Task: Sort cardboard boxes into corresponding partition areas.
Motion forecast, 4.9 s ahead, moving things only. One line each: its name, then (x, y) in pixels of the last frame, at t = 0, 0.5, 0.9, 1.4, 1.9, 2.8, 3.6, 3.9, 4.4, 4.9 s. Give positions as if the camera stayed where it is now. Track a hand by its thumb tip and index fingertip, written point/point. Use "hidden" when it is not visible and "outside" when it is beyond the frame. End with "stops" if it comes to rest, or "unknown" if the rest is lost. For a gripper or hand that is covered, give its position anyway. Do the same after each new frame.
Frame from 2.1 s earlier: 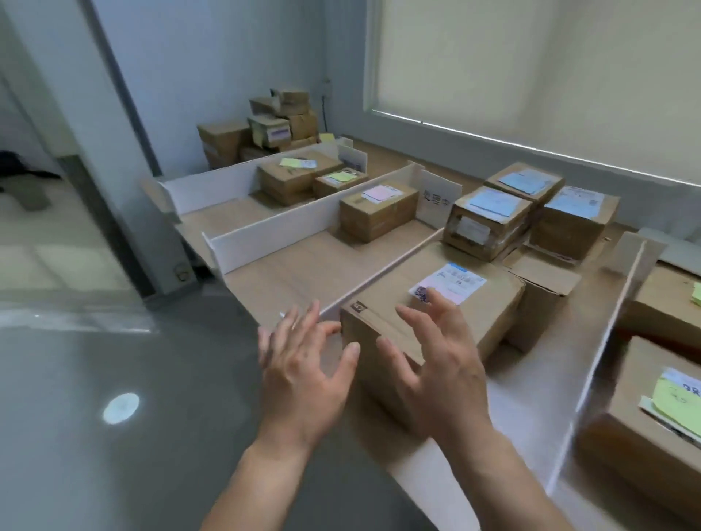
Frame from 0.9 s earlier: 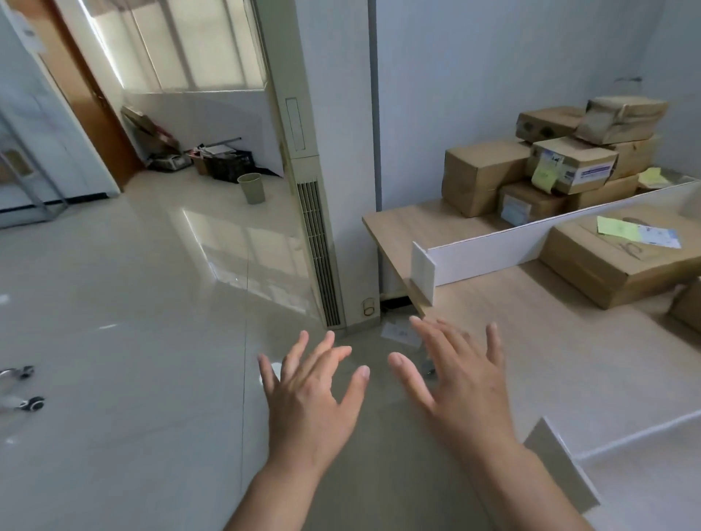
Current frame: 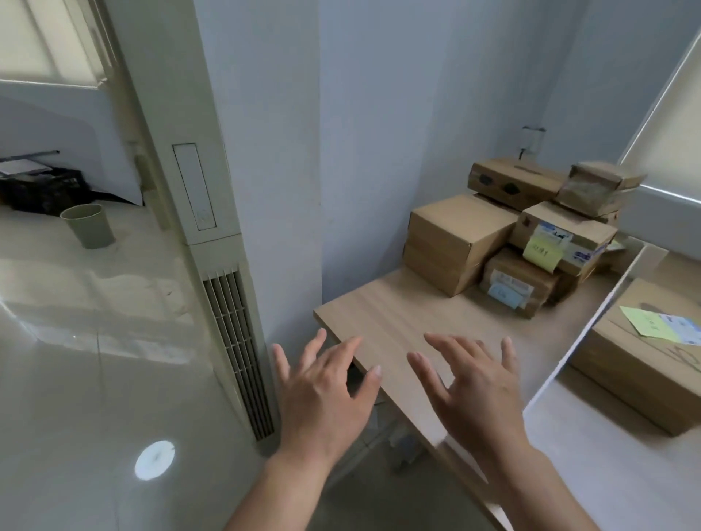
large cardboard box with pink note and 6166 sticker: (458, 242) (458, 242) (458, 242) (452, 234) (419, 259) (409, 294) (446, 270) (441, 281) (445, 286) (435, 298)
left hand: (379, 366)/(363, 345) (378, 276)/(373, 252) (426, 219)/(418, 191) (426, 212)/(415, 204) (382, 227)/(379, 225) (398, 237)/(394, 244) (410, 204)/(412, 233) (413, 220)/(419, 230) (388, 245)/(395, 259) (406, 243)/(409, 256)
right hand: (411, 351)/(419, 342) (403, 277)/(417, 282) (454, 233)/(469, 235) (451, 236)/(473, 233) (415, 259)/(438, 257) (443, 262)/(446, 274) (488, 251)/(477, 275) (482, 257)/(475, 271) (476, 302)/(456, 298) (460, 288)/(473, 300)

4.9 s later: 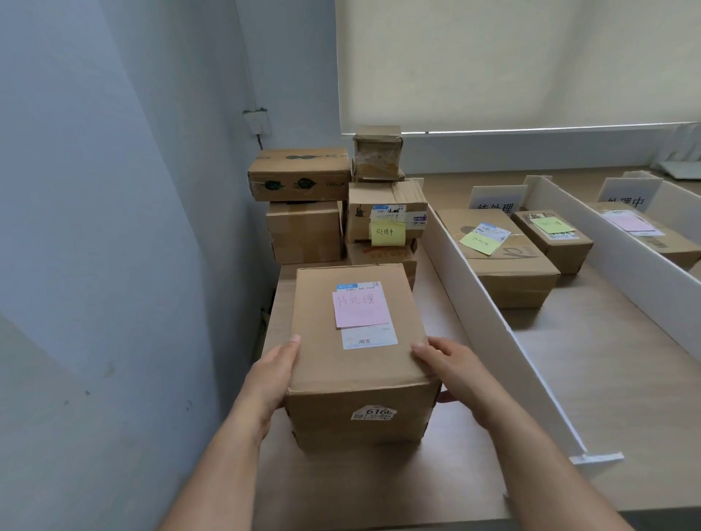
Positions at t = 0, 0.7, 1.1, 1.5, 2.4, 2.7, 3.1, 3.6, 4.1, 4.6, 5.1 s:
large cardboard box with pink note and 6166 sticker: (357, 356) (362, 335) (357, 332) (383, 302) (680, 266) (677, 317) (650, 340) (626, 337) (592, 302) (582, 296) (597, 280)
left hand: (297, 332)/(309, 342) (317, 376)/(285, 314) (318, 373)/(274, 309) (340, 359)/(289, 276) outside outside outside/(648, 288) (659, 304)/(609, 273) (622, 266)/(577, 244) (608, 256)/(567, 237) (655, 268)/(601, 244)
right hand: (412, 340)/(416, 336) (415, 366)/(435, 302) (409, 359)/(439, 296) (459, 353)/(512, 281) outside outside outside outside outside (684, 257)/(683, 238) outside

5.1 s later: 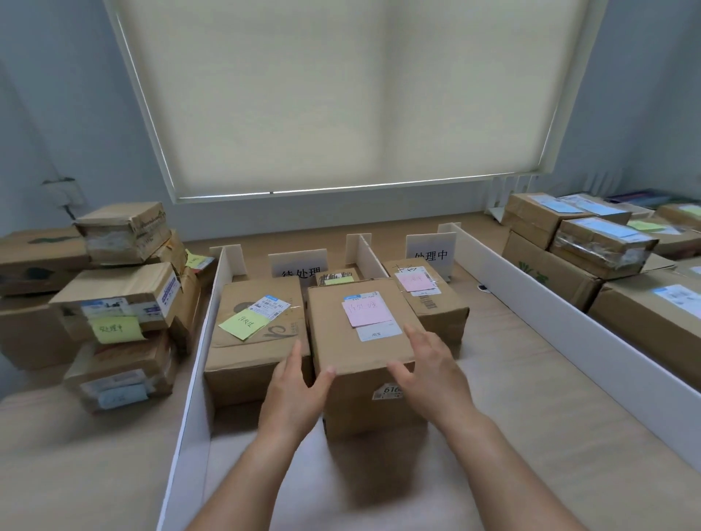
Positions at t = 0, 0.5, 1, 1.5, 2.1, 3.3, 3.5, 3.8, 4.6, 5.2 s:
small cardboard box with yellow-green note and purple print: (118, 301) (118, 301) (118, 301) (118, 301) (118, 301) (10, 359) outside outside outside outside
left hand: (329, 363)/(296, 335) (227, 502)/(208, 477) outside outside (66, 333)/(25, 305) outside outside outside outside/(197, 446) outside/(616, 460)
right hand: (389, 354)/(405, 314) (286, 491)/(313, 417) (3, 507)/(77, 418) outside/(60, 354) (111, 327)/(173, 290) (25, 350)/(73, 333) (11, 362)/(59, 341) outside/(70, 353) outside/(466, 507) outside

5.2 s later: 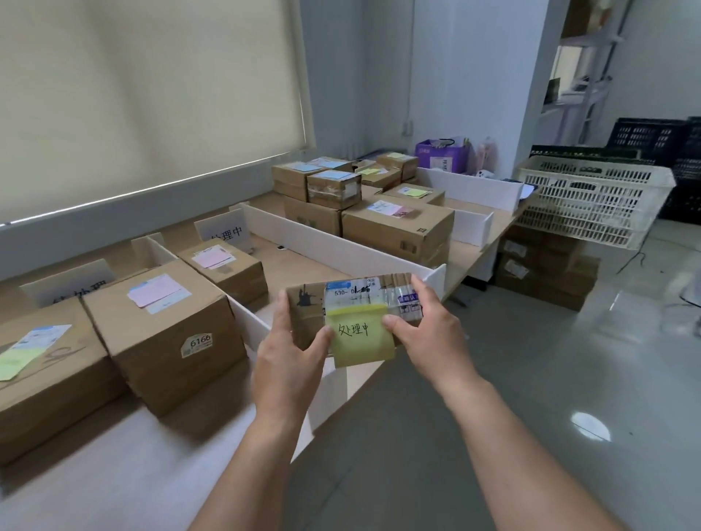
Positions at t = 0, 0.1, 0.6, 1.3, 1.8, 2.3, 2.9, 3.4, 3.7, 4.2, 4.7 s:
small cardboard box with yellow-green note and purple print: (353, 310) (359, 294) (346, 248) (321, 260) (297, 258) (274, 247) (256, 242) (262, 228) (267, 235) stops
left hand: (328, 321)/(283, 280) (336, 303)/(296, 267) (331, 252)/(295, 231) (315, 256)/(287, 255) (288, 249)/(266, 253) (265, 240)/(245, 244) (246, 236)/(227, 240) (252, 219)/(234, 216) (272, 215)/(251, 206) (304, 243)/(259, 255) (208, 348)/(122, 384)
right hand: (385, 310)/(412, 268) (390, 294)/(414, 256) (368, 244)/(382, 217) (338, 249)/(338, 233) (311, 243)/(313, 234) (287, 232)/(290, 226) (269, 226)/(271, 222) (271, 215)/(271, 203) (283, 212)/(277, 194) (309, 242)/(298, 238) (215, 324)/(208, 330)

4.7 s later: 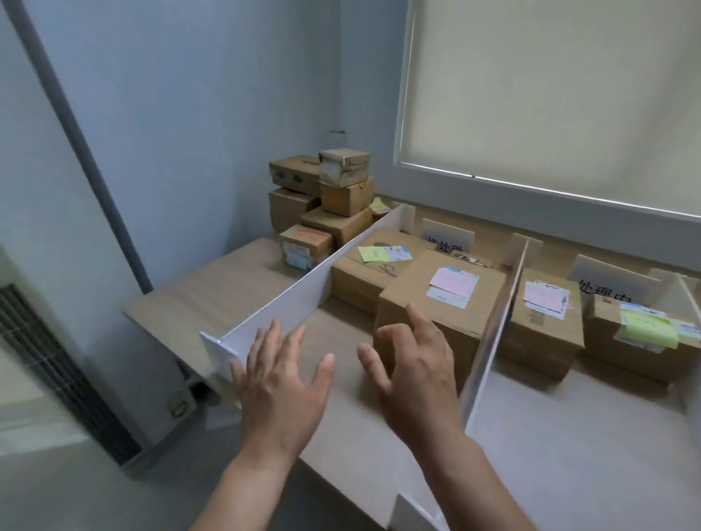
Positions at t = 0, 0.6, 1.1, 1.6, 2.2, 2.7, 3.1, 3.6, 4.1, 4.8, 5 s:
small cardboard box with blue note and red print: (306, 247) (306, 247) (306, 247) (306, 247) (301, 244) (281, 255) (245, 268) (233, 281) (222, 255) (302, 299) (385, 374)
left hand: (332, 353)/(303, 314) (151, 316)/(147, 290) (204, 257)/(178, 228) (256, 251)/(248, 231) (276, 248)/(274, 232) (252, 261)/(258, 248) (221, 258)/(230, 248) (214, 272)/(222, 259) (198, 257)/(203, 233) (272, 292)/(290, 245) (343, 357)/(371, 292)
right hand: (367, 345)/(379, 343) (183, 308)/(216, 289) (228, 253)/(258, 236) (275, 246)/(301, 242) (294, 256)/(312, 251) (281, 269)/(295, 265) (253, 266)/(267, 266) (232, 278)/(256, 274) (221, 260)/(252, 241) (290, 313)/(343, 298) (370, 405)/(461, 410)

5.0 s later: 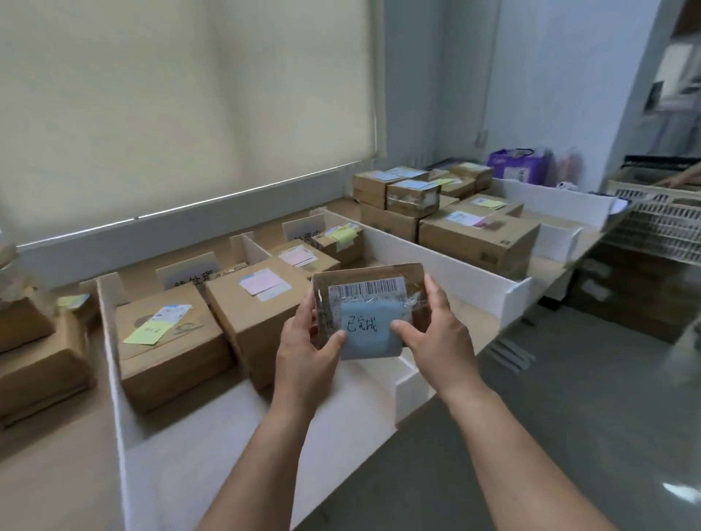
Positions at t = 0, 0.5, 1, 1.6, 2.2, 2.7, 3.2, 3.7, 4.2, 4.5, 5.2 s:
small cardboard box with blue note and red print: (370, 310) (543, 266) (560, 212) (504, 193) (459, 196) (454, 197) (461, 194) (464, 195) (464, 195) hidden hidden
left hand: (343, 331)/(316, 279) (523, 279)/(501, 235) (550, 217)/(528, 187) (502, 197)/(481, 176) (463, 191)/(451, 184) (460, 192)/(438, 191) (464, 184)/(435, 190) (486, 203)/(461, 205) (484, 238)/(446, 248) (482, 316)/(422, 338) outside
right hand: (393, 319)/(425, 267) (575, 274)/(615, 235) (585, 214)/(616, 184) (526, 187)/(536, 163) (477, 184)/(472, 181) (474, 183)/(468, 180) (482, 179)/(479, 177) (499, 199)/(493, 185) (492, 225)/(464, 216) (467, 293)/(424, 273) (200, 526)/(157, 470)

